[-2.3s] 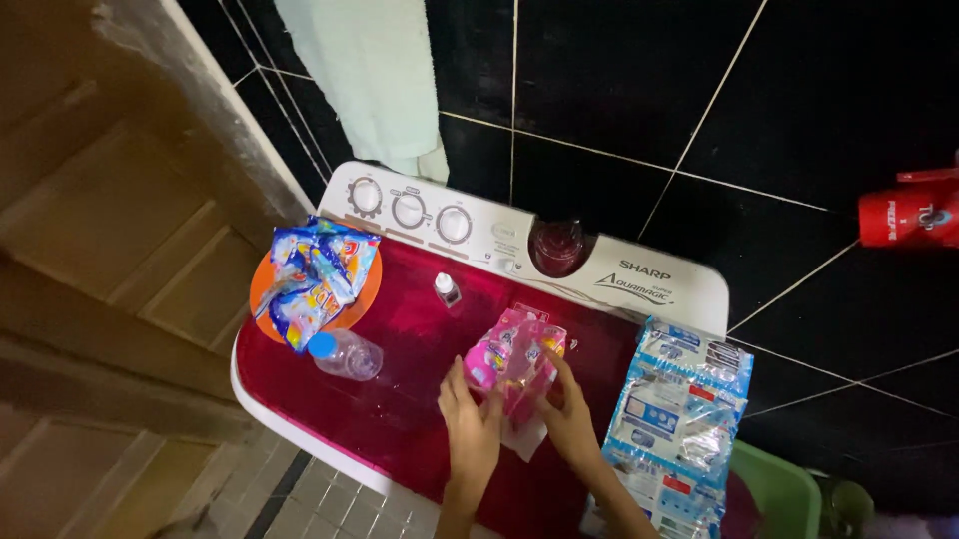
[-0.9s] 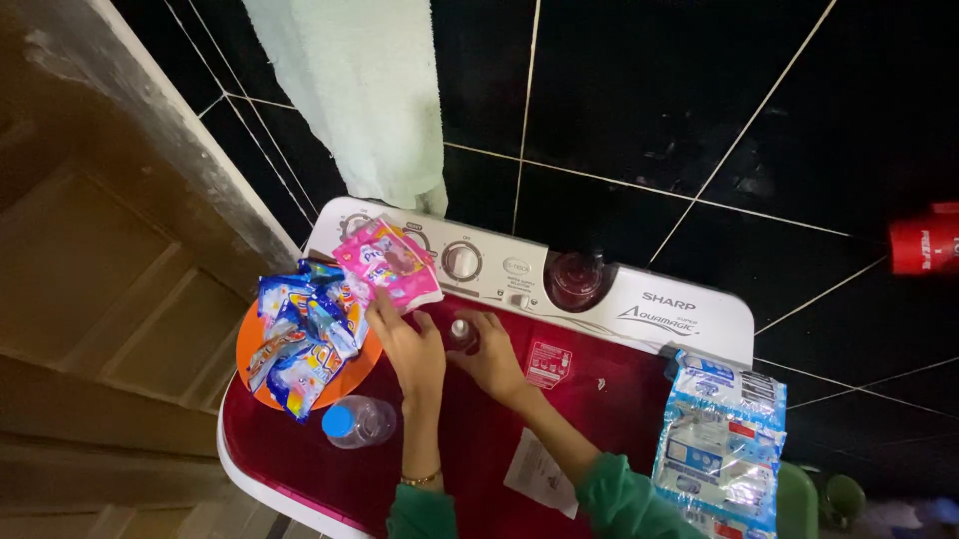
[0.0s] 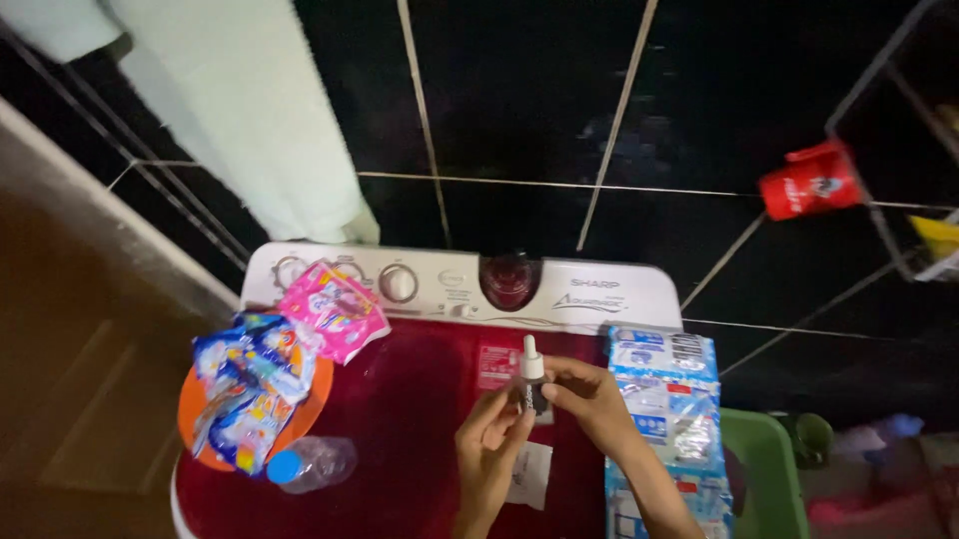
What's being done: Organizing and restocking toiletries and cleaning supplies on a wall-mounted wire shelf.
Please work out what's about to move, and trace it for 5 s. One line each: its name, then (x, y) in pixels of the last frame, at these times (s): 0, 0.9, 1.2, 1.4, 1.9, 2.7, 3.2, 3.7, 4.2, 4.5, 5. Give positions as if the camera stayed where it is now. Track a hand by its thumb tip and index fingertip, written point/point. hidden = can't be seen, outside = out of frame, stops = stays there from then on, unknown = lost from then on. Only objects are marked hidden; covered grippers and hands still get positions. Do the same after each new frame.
small dropper bottle with white cap: (532, 380) (789, 437) (932, 431) outside outside outside outside outside outside outside outside
left hand: (527, 416)/(517, 380) (759, 472)/(747, 425) (898, 465)/(878, 412) outside outside outside outside outside outside outside outside
right hand: (544, 391)/(536, 364) (792, 452)/(779, 409) (934, 445)/(915, 398) outside outside outside outside outside outside outside outside

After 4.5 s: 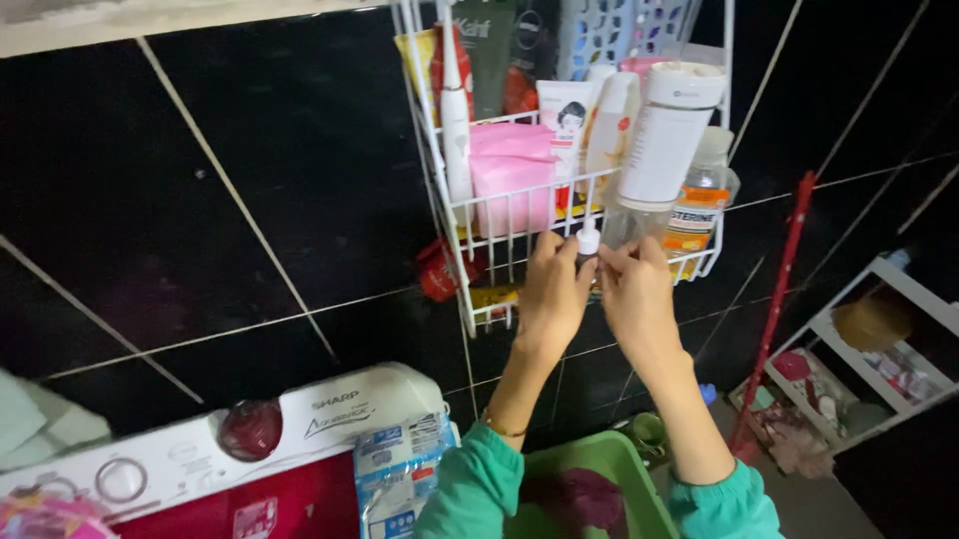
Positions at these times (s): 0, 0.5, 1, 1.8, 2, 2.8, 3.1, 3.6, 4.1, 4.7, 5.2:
small white paper packet: outside outside outside outside outside outside outside outside outside outside (460, 469)
left hand: (595, 262)/(580, 249) (546, 358)/(527, 315) outside/(393, 533) outside outside outside outside outside outside outside (448, 491)/(461, 480)
right hand: (603, 267)/(602, 249) (570, 339)/(565, 305) (416, 525)/(401, 499) outside outside outside outside outside outside outside/(422, 510) (494, 483)/(489, 461)

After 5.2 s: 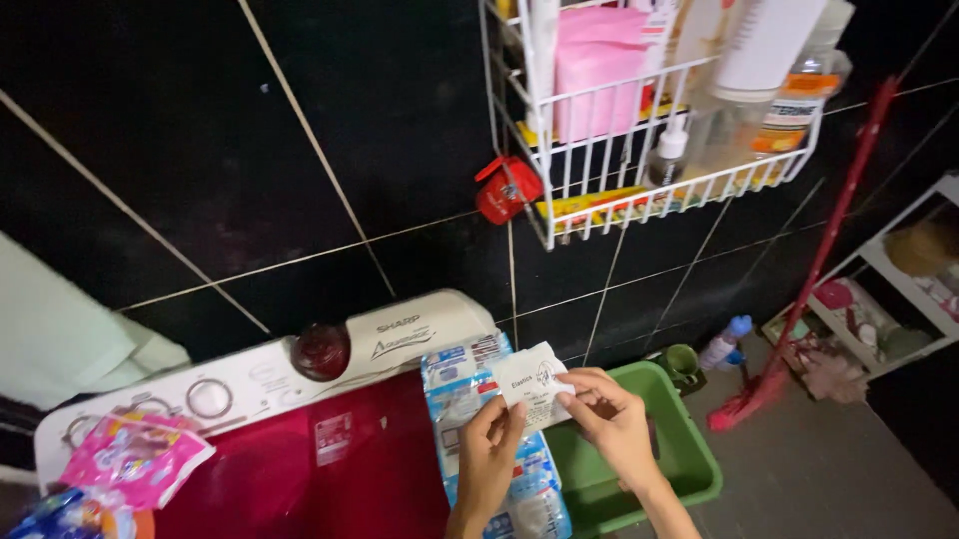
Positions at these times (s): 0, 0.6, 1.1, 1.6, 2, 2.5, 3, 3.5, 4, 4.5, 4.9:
small white paper packet: (533, 386) (636, 260) (696, 141) (701, 160) (704, 171) stops
left hand: (521, 406)/(531, 398) (607, 285)/(600, 267) (650, 170)/(645, 147) (663, 197)/(660, 175) (669, 196)/(659, 164) (659, 195)/(650, 189) (665, 236)/(657, 197) (556, 338)/(546, 310) (478, 410)/(468, 382) (466, 460)/(459, 435) (461, 478)/(452, 455)
right hand: (564, 401)/(558, 381) (665, 289)/(668, 255) (726, 174)/(731, 140) (732, 179)/(730, 155) (729, 184)/(728, 169) (728, 189)/(724, 173) (708, 227)/(715, 205) (603, 313)/(596, 294) (528, 385)/(519, 374) (527, 430)/(519, 418) (526, 450)/(519, 435)

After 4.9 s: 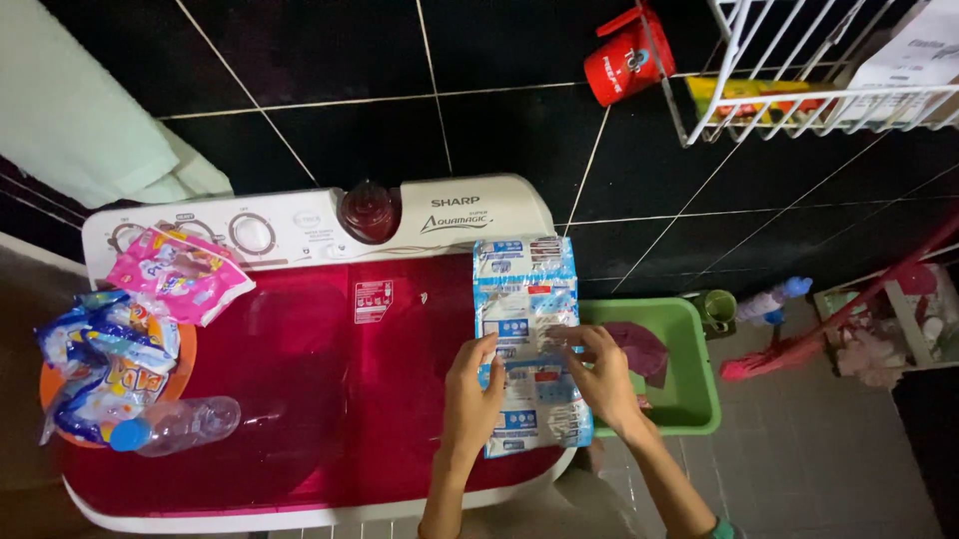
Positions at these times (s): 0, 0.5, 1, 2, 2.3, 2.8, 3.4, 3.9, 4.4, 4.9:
strip of blue Klin Antisep sachets: (530, 344) (529, 349) (532, 348) (533, 332) (542, 312) (545, 308) (534, 309) (540, 289) (537, 307) (528, 335)
left hand: (499, 359)/(494, 336) (493, 380)/(484, 351) (497, 379)/(479, 344) (451, 319)/(482, 278) (483, 285)/(485, 232) (486, 270)/(501, 239) (495, 259)/(497, 260) (496, 256)/(503, 258) (496, 275)/(501, 289) (492, 349)/(485, 363)
right hand: (566, 349)/(562, 334) (573, 371)/(570, 347) (581, 366)/(582, 335) (581, 326)/(570, 298) (582, 271)/(565, 256) (583, 254)/(571, 227) (559, 298)/(555, 262) (571, 260)/(563, 266) (568, 273)/(558, 276) (559, 326)/(549, 332)

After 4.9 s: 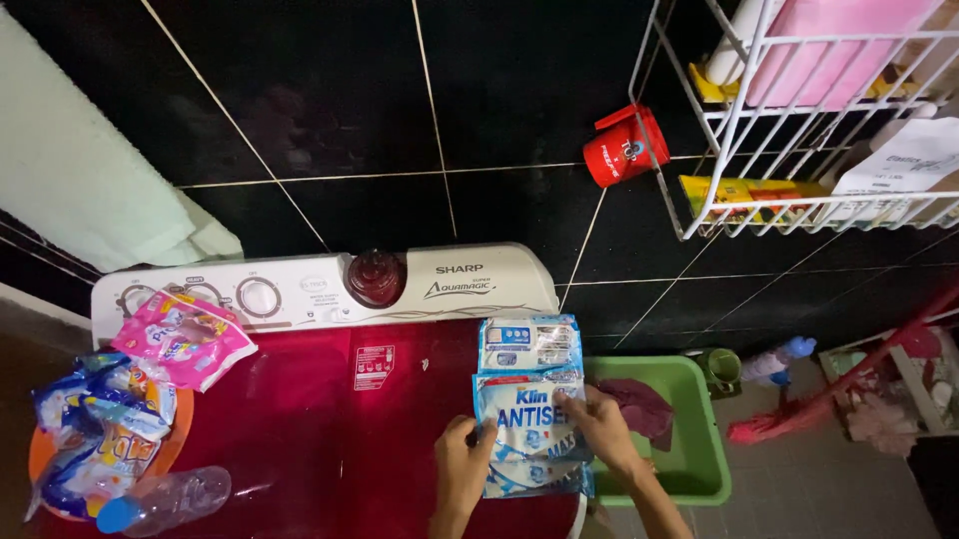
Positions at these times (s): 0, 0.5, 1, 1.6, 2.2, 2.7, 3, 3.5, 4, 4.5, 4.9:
strip of blue Klin Antisep sachets: (530, 410) (531, 411) (532, 412) (532, 409) (536, 405) (542, 400) (549, 401) (552, 417) (550, 423) (548, 418) (558, 400)
left hand: (493, 422)/(487, 436) (492, 413)/(475, 396) (499, 399)/(476, 390) (502, 401)/(470, 381) (503, 390)/(487, 376) (506, 380)/(491, 370) (507, 379)/(486, 368) (454, 403)/(471, 389) (507, 401)/(517, 376) (489, 367)/(478, 319) (521, 385)/(501, 336)
right hand: (561, 398)/(552, 402) (569, 399)/(565, 405) (569, 403)/(573, 390) (568, 408)/(561, 395) (571, 403)/(572, 368) (581, 380)/(596, 351) (592, 382)/(605, 347) (604, 402)/(609, 383) (600, 409)/(619, 374) (601, 406)/(613, 363) (605, 380)/(612, 342)

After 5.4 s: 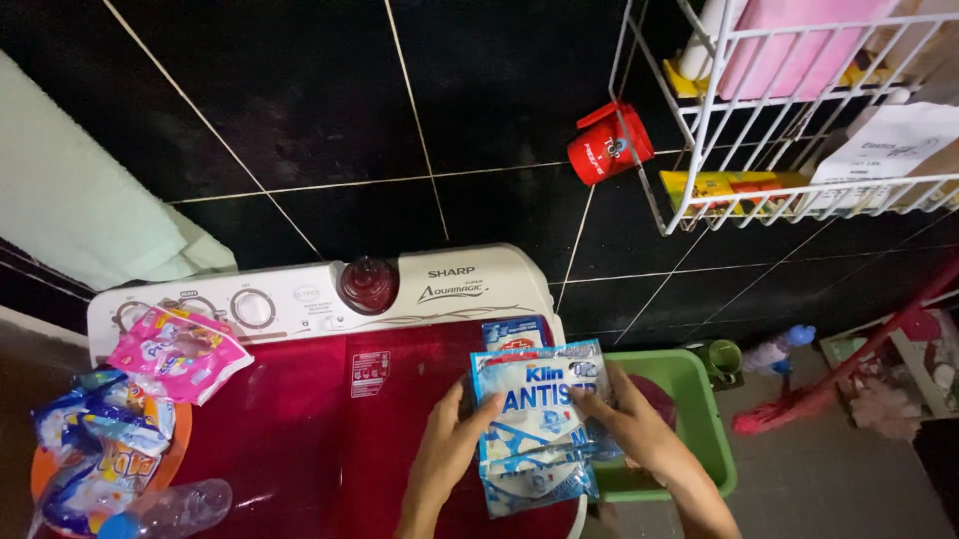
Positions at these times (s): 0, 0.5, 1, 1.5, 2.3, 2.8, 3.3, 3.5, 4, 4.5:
strip of blue Klin Antisep sachets: (539, 416) (537, 469) (531, 474) (527, 475) (547, 433) (621, 386) (756, 333) (803, 367) (751, 388) (815, 275)
left hand: (499, 395)/(499, 387) (500, 471)/(473, 440) (504, 471)/(472, 451) (513, 462)/(489, 463) (539, 434)/(478, 389) (619, 399)/(541, 336) (723, 387)/(675, 258) (754, 436)/(724, 284) (743, 414)/(707, 344) (840, 317)/(773, 210)
right hand: (579, 390)/(581, 366) (567, 460)/(571, 413) (557, 469)/(569, 449) (550, 472)/(569, 444) (569, 458)/(564, 420) (658, 419)/(646, 361) (828, 358)/(769, 266) (871, 389)/(783, 288) (802, 303)/(767, 276) (804, 358)/(846, 216)

